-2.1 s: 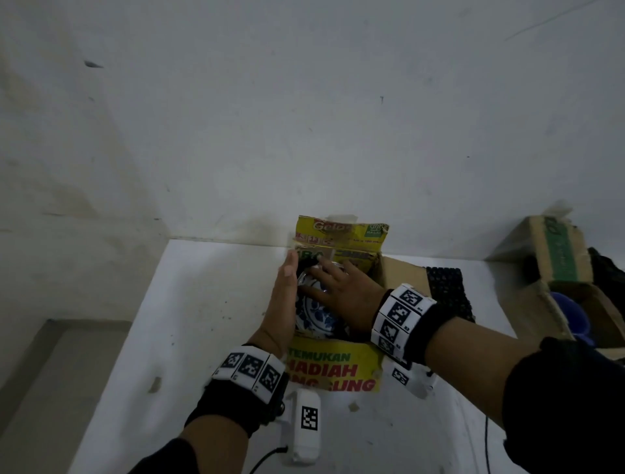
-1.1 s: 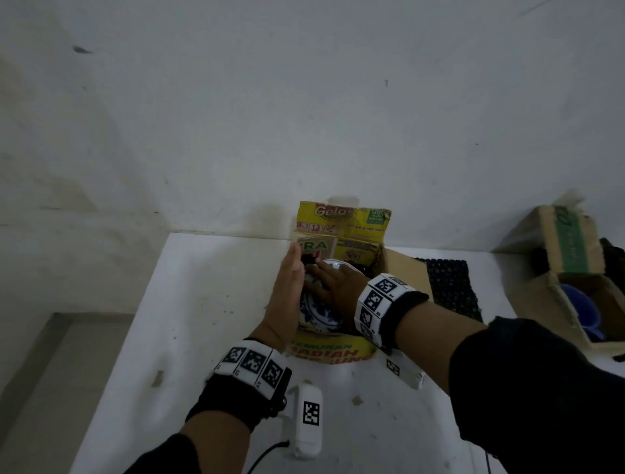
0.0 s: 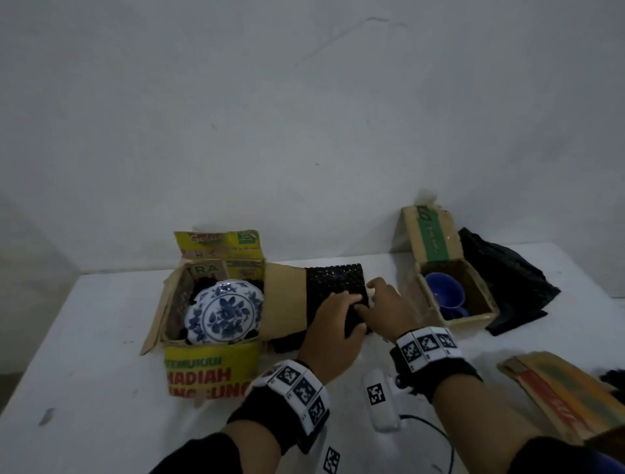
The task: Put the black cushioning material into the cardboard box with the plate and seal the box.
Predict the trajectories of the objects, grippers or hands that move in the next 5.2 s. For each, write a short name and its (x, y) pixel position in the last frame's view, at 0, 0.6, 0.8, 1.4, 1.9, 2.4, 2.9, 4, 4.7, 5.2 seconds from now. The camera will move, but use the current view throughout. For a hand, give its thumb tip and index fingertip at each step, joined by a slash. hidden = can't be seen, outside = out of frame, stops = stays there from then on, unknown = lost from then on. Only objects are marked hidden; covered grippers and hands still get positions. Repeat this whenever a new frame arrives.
rectangular black bubble wrap sheet: (334, 291) (338, 309) (344, 313) (364, 246) (214, 287) (194, 291) (217, 291) (189, 298) (172, 296) (159, 304)
left hand: (362, 319)/(358, 293) (321, 330)/(304, 315) (328, 334)/(308, 321) (306, 260)/(300, 251) (174, 307)/(149, 266) (193, 314)/(187, 276) (174, 287)/(161, 264) (164, 293)/(165, 268) (157, 297)/(156, 271) (147, 333)/(141, 329)
right hand: (356, 306)/(368, 288) (355, 313)/(359, 312) (367, 313)/(366, 307) (392, 254)/(401, 226) (251, 274)/(279, 242) (202, 315)/(209, 266) (197, 337)/(201, 305) (204, 339)/(213, 284) (214, 321)/(229, 320) (291, 301)/(308, 277)

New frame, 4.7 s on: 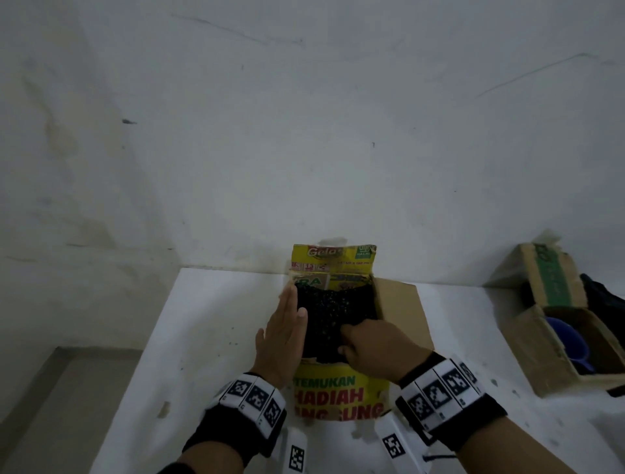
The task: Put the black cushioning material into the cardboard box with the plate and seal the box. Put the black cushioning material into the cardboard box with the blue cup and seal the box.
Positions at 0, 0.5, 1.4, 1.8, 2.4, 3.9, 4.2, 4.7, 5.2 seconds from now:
cardboard box with yellow printed flaps: (336, 334) (339, 333) (337, 328) (335, 326) (331, 326) (333, 323) (322, 324) stops
rectangular black bubble wrap sheet: (334, 315) (353, 327) (353, 327) (353, 327) hidden hidden hidden hidden hidden
left hand: (305, 311)/(294, 282) (265, 342)/(249, 334) (309, 400)/(305, 359) (303, 338)/(286, 313) (299, 339)/(285, 314) (342, 346)/(318, 309) outside/(592, 418) outside outside
right hand: (338, 341)/(349, 341) (417, 330)/(430, 307) (386, 377)/(375, 347) (368, 334)/(388, 276) (356, 317)/(345, 306) (408, 415)/(398, 362) outside outside outside

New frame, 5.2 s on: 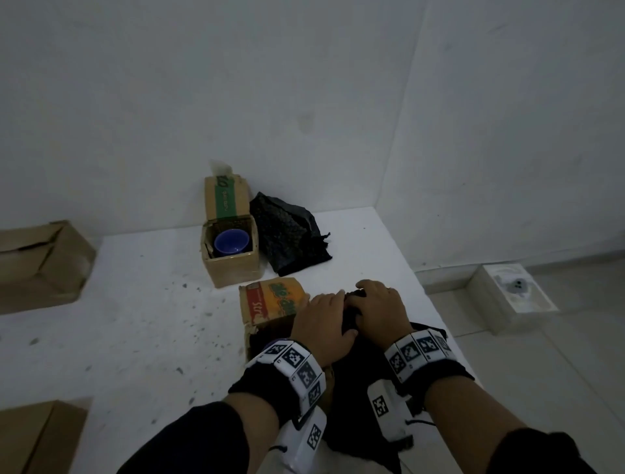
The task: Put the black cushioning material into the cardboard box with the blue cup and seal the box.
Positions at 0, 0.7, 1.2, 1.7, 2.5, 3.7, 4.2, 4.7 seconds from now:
black bubble wrap piece 1: (353, 323) (319, 243) (291, 285) (280, 329) (269, 358) (250, 365) (250, 369) (266, 367)
left hand: (356, 326)/(342, 287) (310, 237)/(294, 225) (261, 303)/(258, 295) (268, 334)/(265, 322) (249, 318)/(263, 314) (222, 322)/(251, 315) (225, 323)/(253, 320) (234, 326)/(254, 321)
right hand: (361, 328)/(352, 321) (357, 243)/(350, 227) (346, 279)/(327, 281) (290, 357)/(302, 362) (269, 366)/(255, 354) (252, 367)/(264, 365) (259, 379)/(264, 379) (272, 383)/(268, 388)

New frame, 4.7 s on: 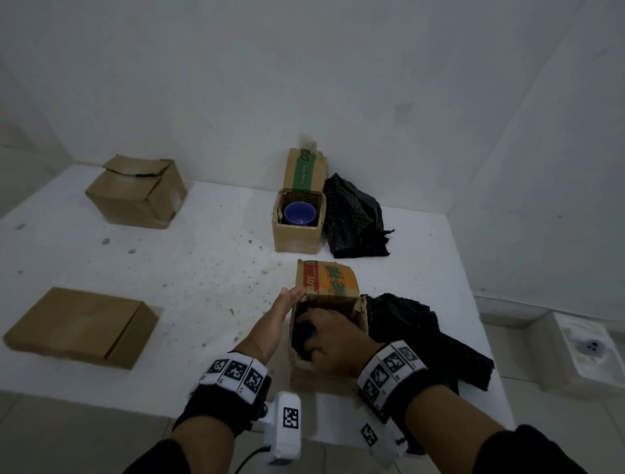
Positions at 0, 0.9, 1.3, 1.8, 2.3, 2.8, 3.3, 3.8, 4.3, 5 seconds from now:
black bubble wrap piece 2: hidden hidden hidden (392, 323) (429, 332) (446, 284) (371, 285) (337, 295) (335, 306) (331, 303)
right hand: (308, 349)/(301, 352) (296, 345)/(295, 342) (299, 339)/(302, 318) (397, 318)/(391, 312) (420, 364)/(420, 354) (449, 275)/(450, 267) (381, 300)/(368, 288) (322, 348)/(341, 351) (309, 314)/(340, 315) (313, 322)/(324, 316)

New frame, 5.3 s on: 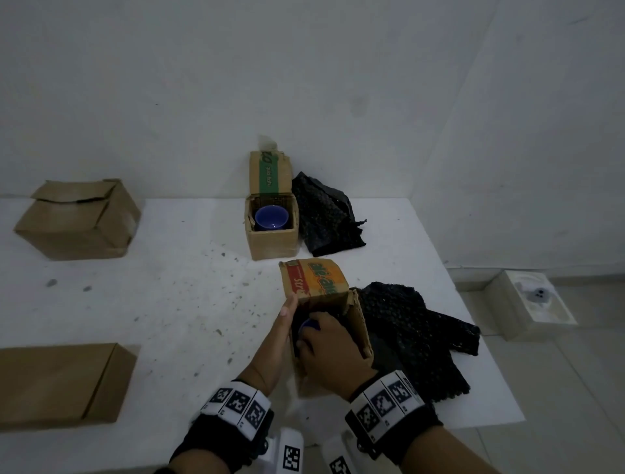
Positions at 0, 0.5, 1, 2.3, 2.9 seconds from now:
black bubble wrap piece 3: hidden hidden (422, 312) (380, 247) (314, 307)
left hand: (299, 302)/(308, 303) (287, 302)/(297, 289) (422, 297)/(414, 266) (379, 274)/(372, 208) (306, 311)/(303, 307)
right hand: (298, 338)/(301, 338) (289, 352)/(294, 352) (428, 327)/(424, 309) (391, 273)/(399, 234) (336, 318)/(332, 300)

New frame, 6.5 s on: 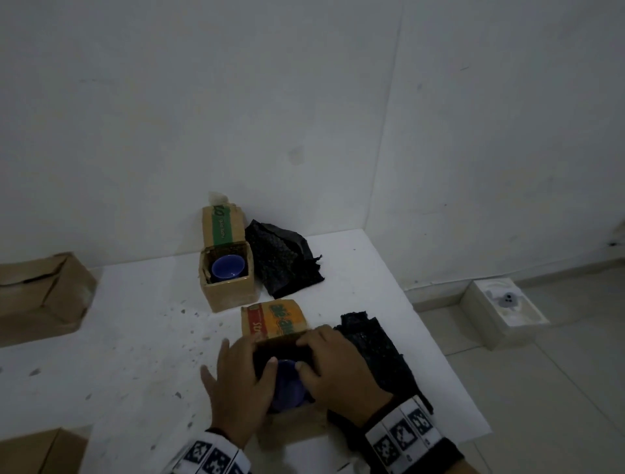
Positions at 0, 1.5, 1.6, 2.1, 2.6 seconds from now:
black bubble wrap piece 4: (371, 344) (348, 280) (331, 284) (276, 366) (252, 385)
left hand: (270, 356)/(259, 336) (330, 273)/(331, 268) (318, 278)/(318, 262) (253, 377)/(271, 370) (246, 381)/(261, 338)
right hand: (298, 362)/(298, 345) (348, 288)/(353, 270) (338, 288)/(341, 270) (297, 353)/(285, 352) (257, 395)/(277, 396)

